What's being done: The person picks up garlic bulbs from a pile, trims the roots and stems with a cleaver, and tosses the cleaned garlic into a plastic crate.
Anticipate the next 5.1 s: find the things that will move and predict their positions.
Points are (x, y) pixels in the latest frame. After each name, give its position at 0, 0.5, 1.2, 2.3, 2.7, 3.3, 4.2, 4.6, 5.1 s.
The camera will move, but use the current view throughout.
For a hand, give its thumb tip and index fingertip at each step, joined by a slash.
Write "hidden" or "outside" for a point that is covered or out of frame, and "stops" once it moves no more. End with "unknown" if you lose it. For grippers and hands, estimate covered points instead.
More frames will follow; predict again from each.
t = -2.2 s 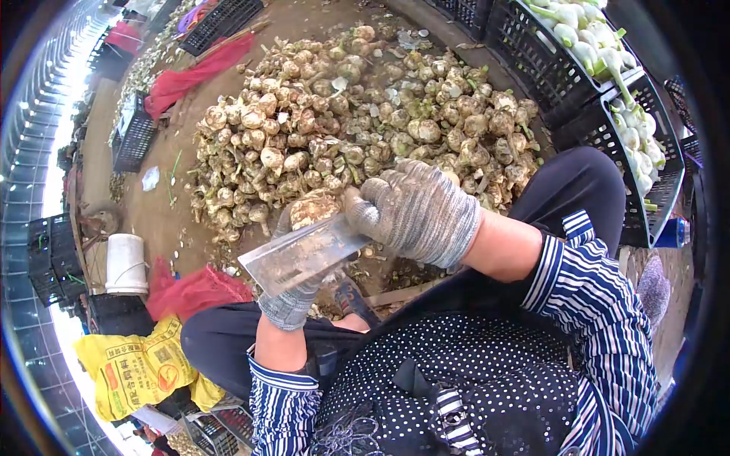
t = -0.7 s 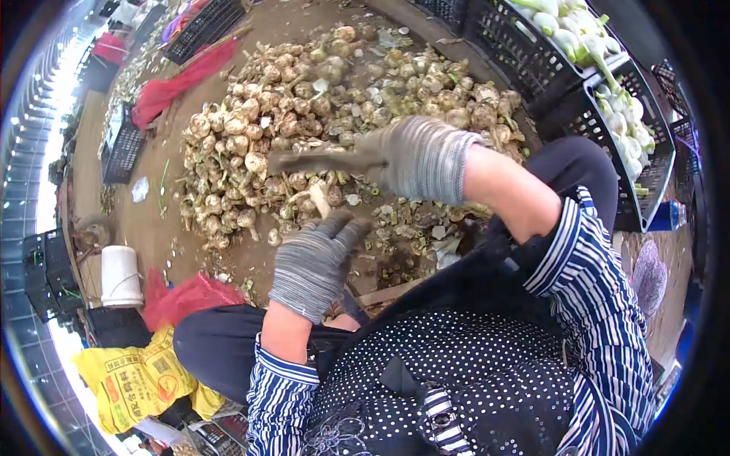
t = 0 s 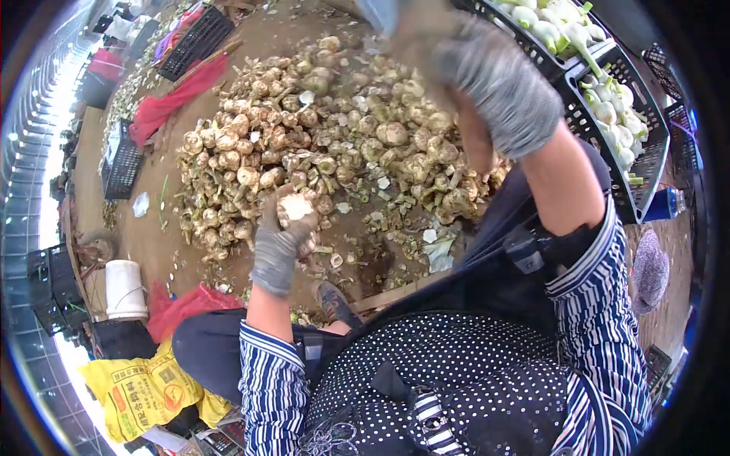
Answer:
steel cleaver with wooden handle: (413, 25) (538, 69) (464, 50) (372, 41) (369, 43) (354, 50) (329, 62) (343, 69) (301, 81)
large garlic bulb: (297, 211) (423, 143) hidden hidden hidden hidden hidden hidden hidden
handful of small garlic bulbs: hidden hidden hidden hidden hidden hidden (233, 210) (246, 202) (263, 193)
left hand: (317, 217)/(298, 189) (413, 120)/(424, 124) (257, 237)/(254, 240) (243, 203)/(231, 208) (279, 186)/(264, 192) (231, 196)/(218, 196) (226, 197)/(230, 196) (256, 175)/(239, 179) (270, 192)/(255, 187)
right hand: (401, 73)/(389, 61) (532, 37)/(520, 23) (446, 42)/(442, 29) (369, 68)/(379, 56) (368, 73)/(379, 59) (353, 88)/(374, 84) (325, 101)/(350, 101) (340, 107)/(362, 107) (297, 118)/(319, 114)

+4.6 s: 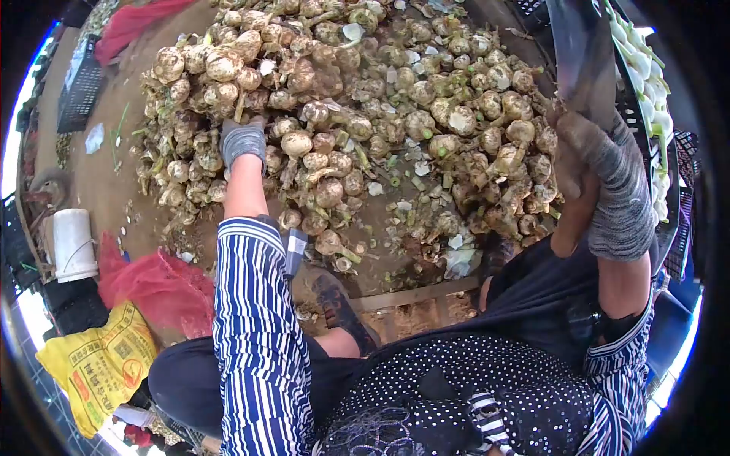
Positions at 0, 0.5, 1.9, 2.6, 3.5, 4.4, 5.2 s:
steel cleaver with wooden handle: (585, 74) (571, 59) (560, 80) (572, 92) (579, 104) (663, 184) (647, 135)
handful of small garlic bulbs: (241, 156) (264, 144) (210, 190) (252, 162) (331, 161) hidden (320, 171)
left hand: (257, 118)/(229, 119) (276, 144)/(253, 134) (184, 189)/(196, 163) (260, 152)/(242, 132) (348, 214)/(334, 176) (409, 205)/(408, 177) (278, 163)/(331, 116)
right hand: (579, 130)/(555, 119) (564, 123)/(539, 110) (551, 144)/(525, 114) (555, 143)/(536, 128) (571, 174)/(544, 137) (656, 213)/(633, 175) (647, 196)/(608, 133)

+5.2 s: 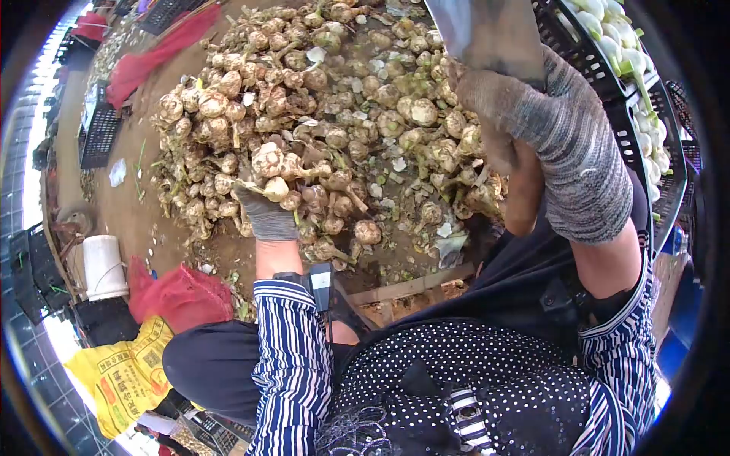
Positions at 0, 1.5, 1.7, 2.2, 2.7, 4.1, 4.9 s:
steel cleaver with wooden handle: (496, 40) (500, 67) (505, 69) (495, 69) (402, 24) (344, 41) (574, 25)
handful of small garlic bulbs: (274, 177) hidden (308, 179) (322, 191) (215, 227) (232, 444) hidden
left hand: (239, 174)/(280, 133) (335, 177)/(320, 171) (346, 186)/(323, 169) (317, 177)/(321, 175) (174, 233)/(206, 147) (224, 441)/(223, 436) (240, 148)/(233, 132)
right hand: (491, 101)/(471, 67) (475, 85)/(462, 67) (473, 87)/(459, 67) (436, 72)/(426, 52) (427, 101)/(419, 69) (373, 107)/(367, 79) (576, 64)/(537, 51)

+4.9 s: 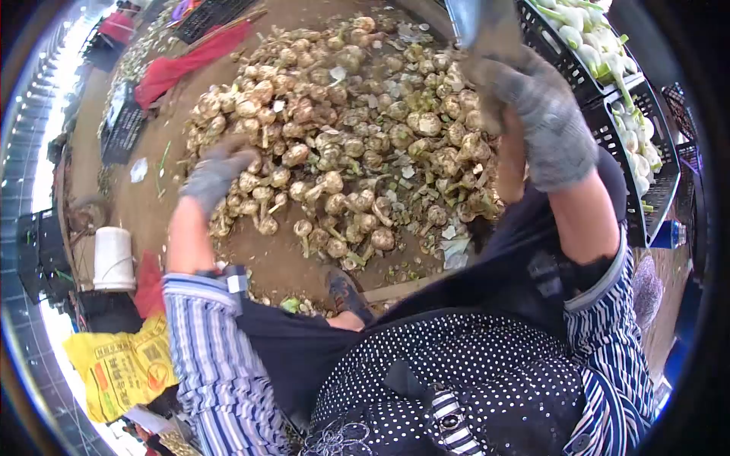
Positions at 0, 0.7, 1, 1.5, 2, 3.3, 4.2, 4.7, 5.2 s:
steel cleaver with wooden handle: (488, 28) (554, 52) (544, 60) (533, 58) (509, 53) (488, 63) (429, 69) (380, 91) (330, 228)
garlic bulb with pale stem: hidden hidden hidden hidden hidden hidden (265, 194) (270, 168) (332, 179)
left hand: (254, 156)/(248, 144) (344, 162)/(331, 135) (362, 195)/(350, 181) (288, 173)/(275, 164) (295, 168)/(287, 159) (279, 170)/(270, 162) (273, 206)/(270, 205) (257, 142)/(266, 117) (352, 199)/(331, 157)
right hand: (485, 57)/(469, 58) (537, 91)/(532, 102) (529, 97)/(524, 103) (514, 91)/(515, 97) (495, 101)/(498, 108) (477, 111)/(478, 106) (416, 108)/(424, 104) (417, 136)/(411, 121) (405, 206)/(397, 185)

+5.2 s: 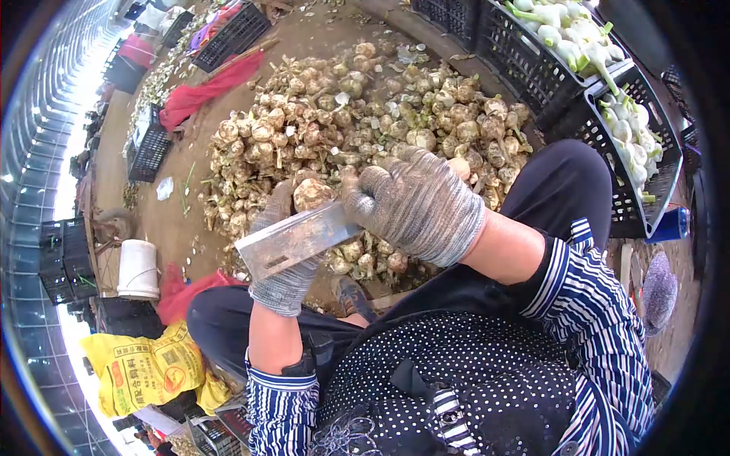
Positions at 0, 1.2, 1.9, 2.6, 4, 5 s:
steel cleaver with wooden handle: (306, 236) (327, 180) (377, 117) (311, 179) (310, 251) (590, 102)
garlic bulb with pale stem: (313, 196) (245, 220) (352, 195) hidden hidden hidden
garlic bulb with thick stem: hidden hidden (292, 188) (308, 208) (315, 217) (389, 173)
left hand: (330, 212)/(312, 178) (270, 234)/(240, 193) (291, 186)/(292, 173) (320, 213)/(307, 183) (319, 233)/(316, 201) (380, 159)/(392, 169)
right hand: (370, 217)/(363, 199) (355, 205)/(359, 194) (366, 164)/(373, 166) (354, 176)/(359, 171) (364, 227)/(353, 209) (597, 56)/(592, 61)

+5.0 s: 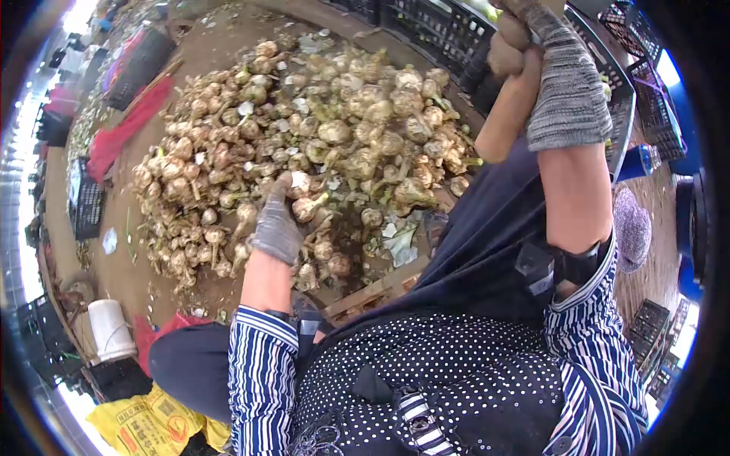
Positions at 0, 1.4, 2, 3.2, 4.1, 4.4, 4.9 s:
steel cleaver with wooden handle: (519, 51) (344, 81) (232, 187) (215, 271) (290, 105) (311, 108) (225, 193)
garlic bulb with green stem: hidden (293, 192) (209, 216) (235, 230) hidden hidden hidden
brownish garlic bulb: hidden hidden hidden hidden hidden (303, 217) (276, 216)
left hand: (284, 172)/(301, 178) (307, 205)/(299, 192) (208, 207)/(208, 206) (213, 222)/(233, 203) (274, 228)/(274, 219) (315, 237)/(310, 222) (266, 207)/(257, 202)
right hand: outside (320, 66)/(316, 69) (268, 191)/(278, 179) (272, 249)/(251, 226) (273, 131)/(274, 115) (305, 127)/(302, 111) (285, 186)/(282, 175)

